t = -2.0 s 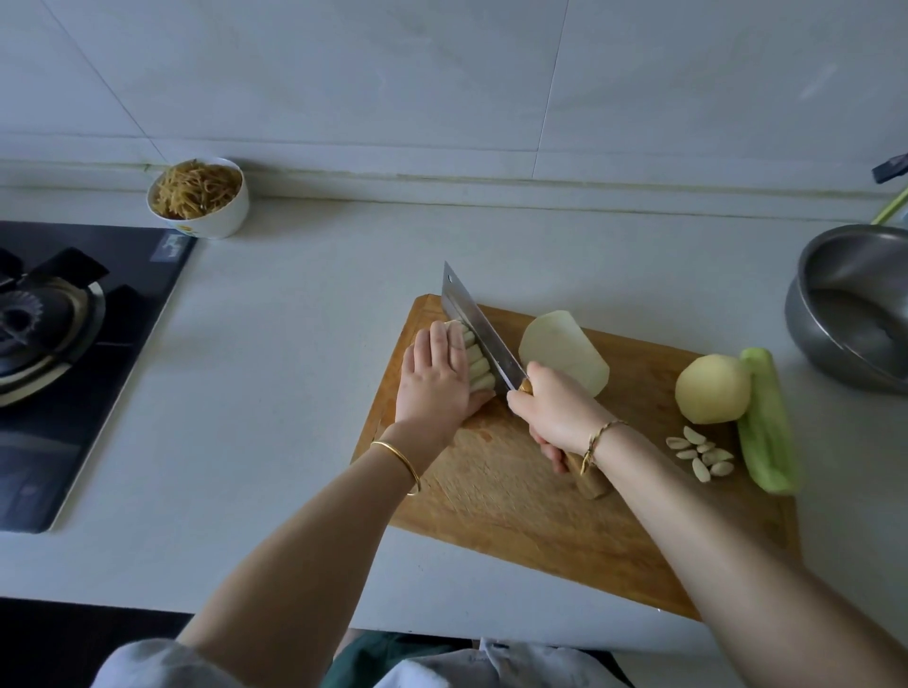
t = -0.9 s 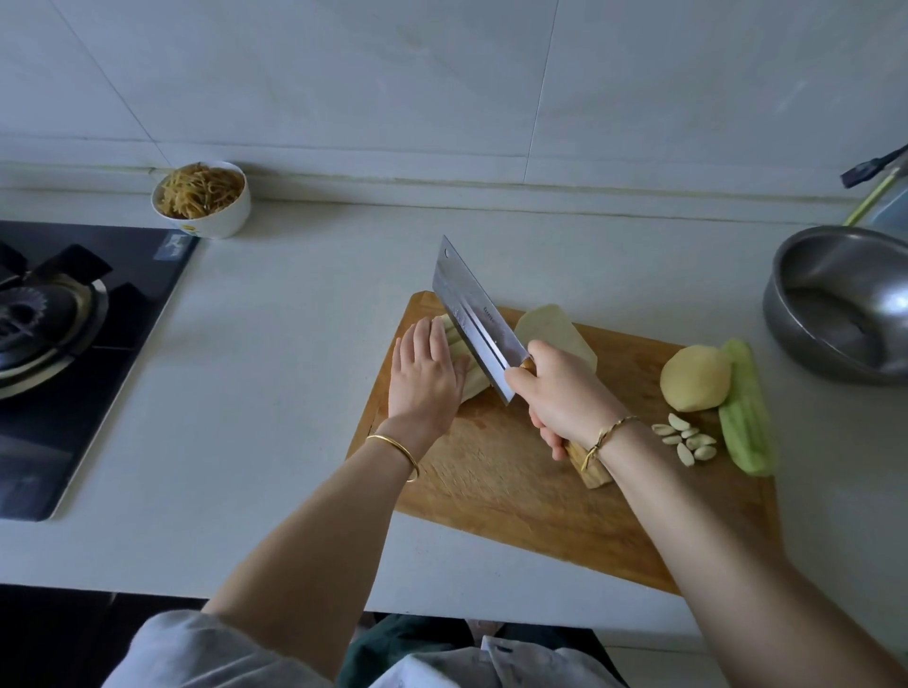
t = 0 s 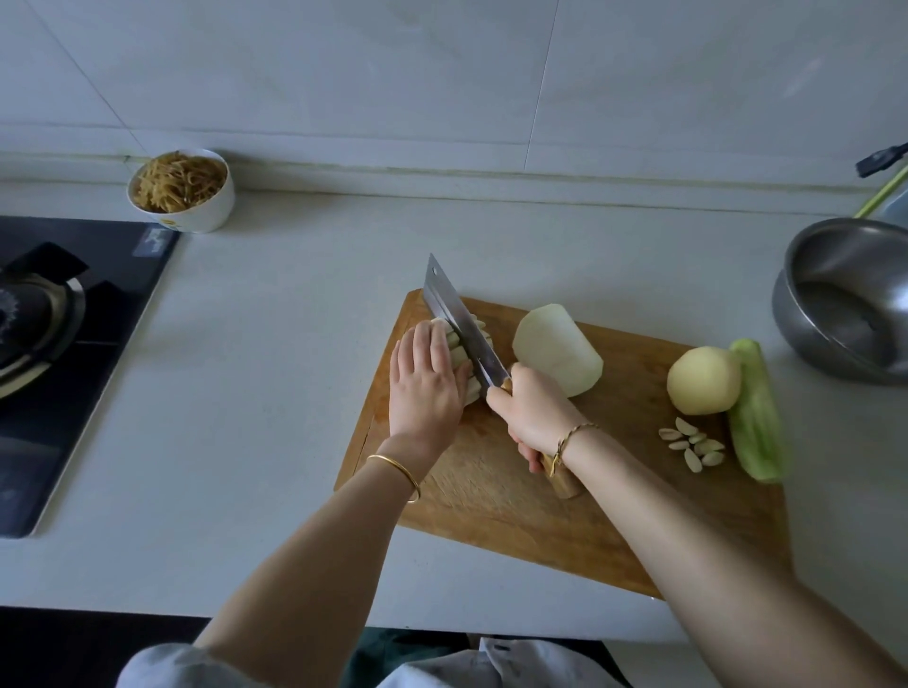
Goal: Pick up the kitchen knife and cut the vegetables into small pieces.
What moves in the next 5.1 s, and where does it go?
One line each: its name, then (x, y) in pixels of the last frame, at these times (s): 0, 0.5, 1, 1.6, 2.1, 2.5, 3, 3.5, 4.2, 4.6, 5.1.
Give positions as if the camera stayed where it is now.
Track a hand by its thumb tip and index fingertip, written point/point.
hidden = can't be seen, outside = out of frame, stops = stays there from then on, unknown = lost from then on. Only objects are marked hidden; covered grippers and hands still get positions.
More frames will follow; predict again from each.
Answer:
cleaver with wooden handle: (472, 338) (487, 320) (478, 338) (462, 346) (467, 344) (481, 333) (472, 340) (465, 344) (456, 349) (448, 349) (461, 352)
bunch of cut white vegetable pieces: (461, 363) (457, 369) (452, 372) (452, 363) (451, 365) (452, 376) (442, 380) (443, 381) (446, 375) (454, 360) (444, 380)
left hand: (462, 363)/(436, 335) (451, 352)/(424, 312) (446, 359)/(425, 327) (448, 362)/(430, 339) (449, 360)/(430, 337) (442, 356)/(429, 326) (430, 357)/(418, 332) (428, 360)/(418, 333) (426, 362)/(422, 339) (429, 367)/(424, 342) (429, 357)/(424, 339)
right hand: (493, 384)/(498, 389) (516, 364)/(524, 381) (508, 380)/(507, 375) (488, 380)/(492, 390) (490, 394)/(497, 398) (509, 385)/(513, 396) (502, 387)/(510, 406) (496, 386)/(499, 398) (483, 389)/(491, 413) (472, 399)/(480, 426) (485, 402)/(488, 413)

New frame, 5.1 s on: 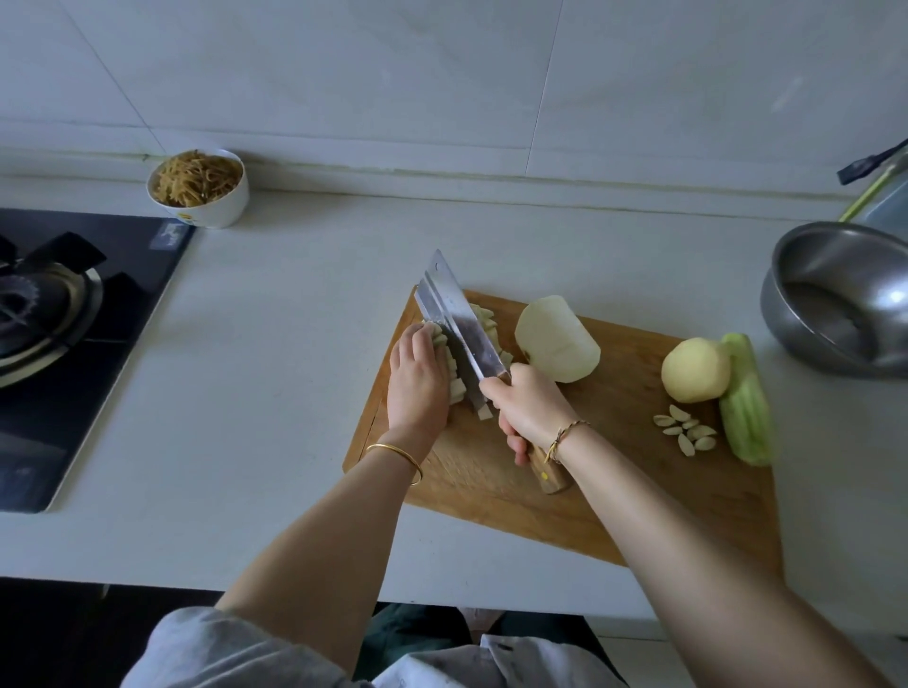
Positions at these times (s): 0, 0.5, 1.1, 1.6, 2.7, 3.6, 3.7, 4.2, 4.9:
cleaver with wooden handle: (467, 336) (471, 327) (459, 328) (457, 334) (443, 338) (489, 336) (489, 335) (517, 319) (486, 297)
bunch of cut white vegetable pieces: (451, 362) (439, 365) (438, 367) (441, 366) (463, 343) (462, 356) stops
left hand: (435, 343)/(430, 328) (415, 349)/(409, 327) (420, 346)/(413, 339) (417, 354)/(424, 354) (427, 366)/(425, 354) (405, 346)/(419, 290) (415, 341)/(432, 291) (412, 350)/(439, 320) (420, 296)/(435, 295)
right hand: (489, 384)/(492, 395) (498, 381)/(507, 397) (484, 375)/(492, 394) (483, 375)/(490, 395) (466, 392)/(477, 419) (509, 389)/(522, 407) (510, 388)/(524, 409) (537, 373)/(553, 396) (519, 353)/(553, 347)

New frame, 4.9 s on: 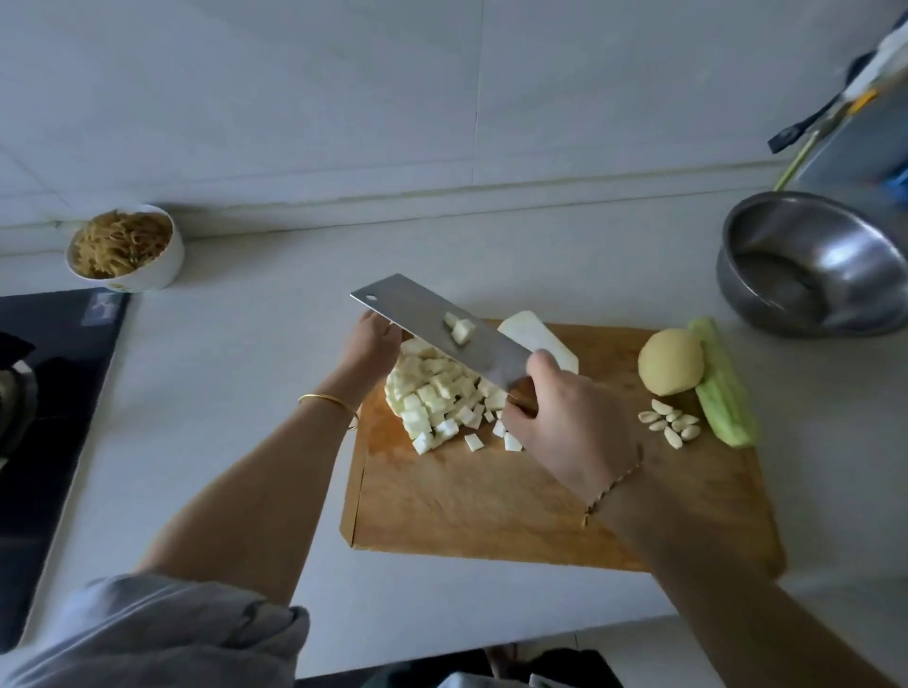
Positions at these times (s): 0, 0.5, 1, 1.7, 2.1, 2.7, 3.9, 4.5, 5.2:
cleaver with wooden handle: (458, 338) (490, 301) (512, 324) (531, 322) (546, 314) (632, 321) (615, 350) (635, 354) (624, 366)
peeled white vegetable half: (541, 342) (541, 342) (541, 342) (541, 342) (541, 342) (541, 342) (599, 371) (607, 374) (583, 383)
left hand: (388, 332)/(403, 326) (393, 332)/(410, 320) (495, 284)/(487, 242) (454, 320)/(456, 322) (464, 374)/(466, 358) (550, 404)/(525, 295) (616, 410)/(562, 330) (624, 330)/(572, 371) (572, 362)/(539, 350)
right hand: (501, 389)/(535, 379) (535, 368)/(562, 363) (527, 384)/(562, 375) (557, 381)/(592, 379) (577, 376)/(609, 375) (645, 380)/(656, 395) (638, 384)/(640, 408) (650, 390)/(664, 418) (646, 395)/(658, 420)

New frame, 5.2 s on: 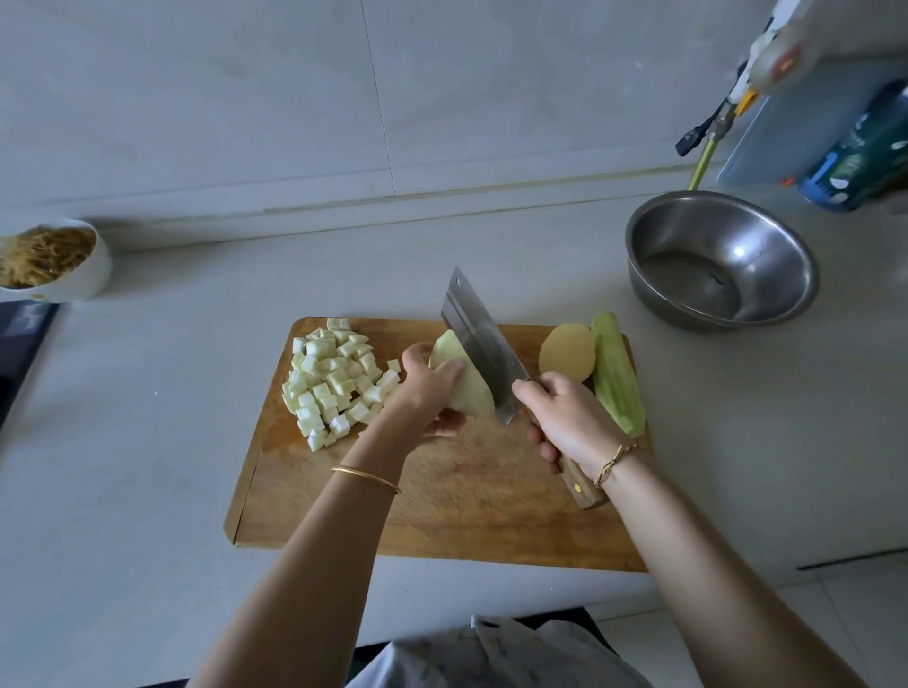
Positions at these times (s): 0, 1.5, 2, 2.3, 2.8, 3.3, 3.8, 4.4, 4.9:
cleaver with wooden handle: (492, 355) (491, 340) (492, 342) (496, 337) (484, 329) (484, 350) (471, 358) (496, 364) (500, 327)
right hand: (513, 383)/(525, 407) (513, 375)/(530, 392) (514, 376)/(529, 396) (517, 373)/(528, 390) (510, 363)/(516, 372) (505, 383)/(514, 397) (487, 403)/(498, 415) (515, 399)/(526, 410) (522, 375)/(546, 395)

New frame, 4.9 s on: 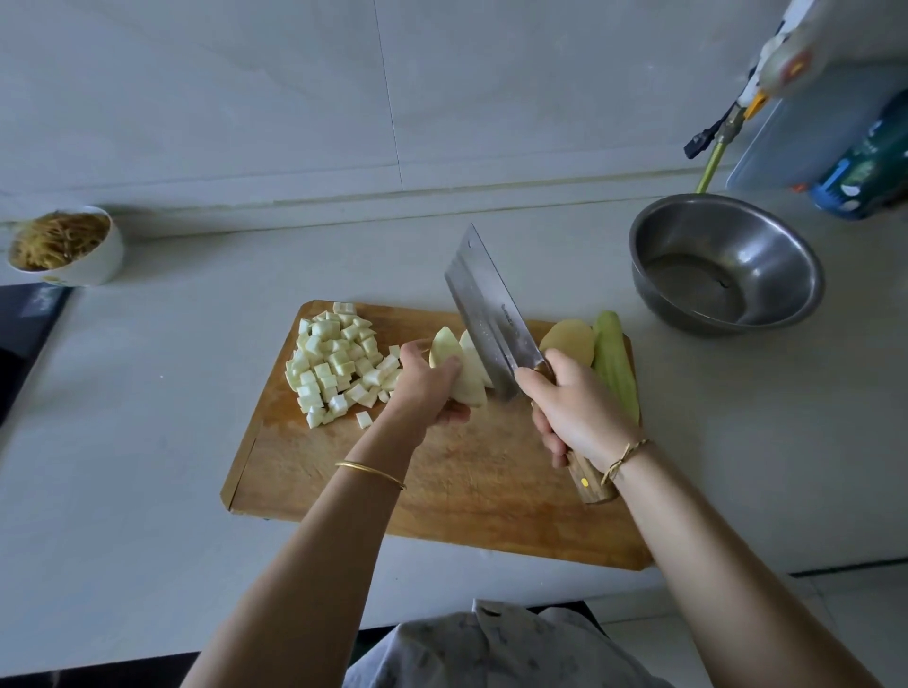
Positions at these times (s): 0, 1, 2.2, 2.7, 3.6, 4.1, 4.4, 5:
cleaver with wooden handle: (498, 321) (474, 332) (462, 346) (476, 361) (476, 339) (463, 326) (463, 332) (468, 340)
right hand: (518, 369)/(541, 389) (496, 369)/(510, 391) (477, 386)/(494, 403) (493, 400)/(499, 409) (500, 377)/(523, 399) (486, 365)/(502, 384) (487, 368)/(502, 387) (489, 377)/(499, 393)

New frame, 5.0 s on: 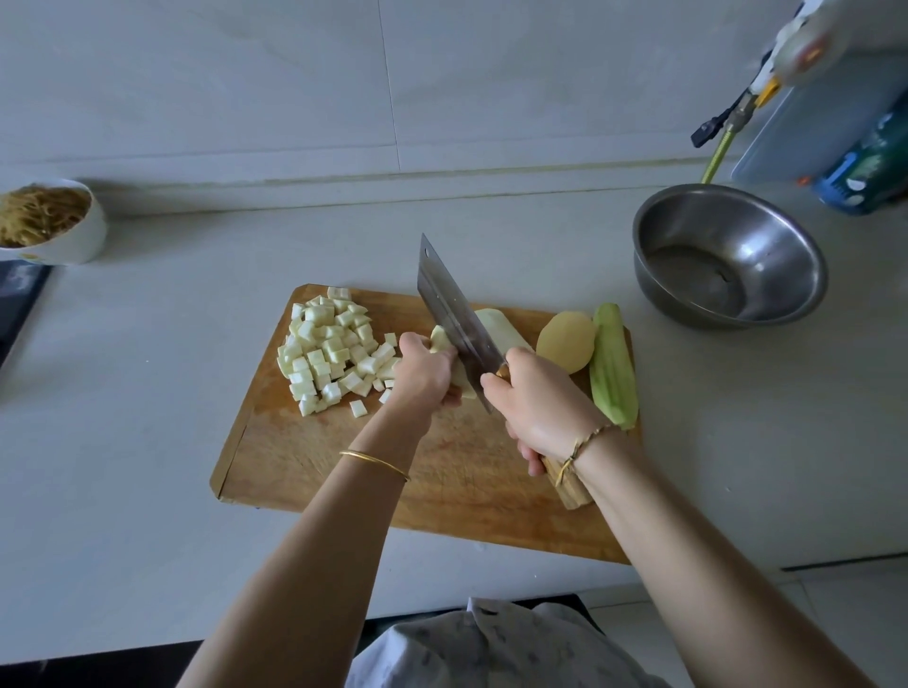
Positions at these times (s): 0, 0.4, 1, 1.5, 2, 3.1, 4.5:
cleaver with wooden handle: (467, 331) (453, 332) (456, 342) (511, 303) (535, 298) (569, 294) (501, 340)
peeled white vegetable half: (454, 356) (453, 354) (455, 358) (471, 351) (488, 346) (511, 348) (469, 363)
left hand: (443, 339)/(431, 345) (446, 338)/(434, 346) (444, 358)/(429, 348) (479, 363)/(438, 343) (489, 394)/(450, 304) (503, 389)/(513, 308) (463, 376)/(447, 327)
right hand: (488, 369)/(498, 386) (475, 373)/(490, 391) (473, 390)/(480, 400) (531, 346)/(549, 361) (552, 339)/(568, 360) (579, 340)/(588, 358) (510, 381)/(523, 399)

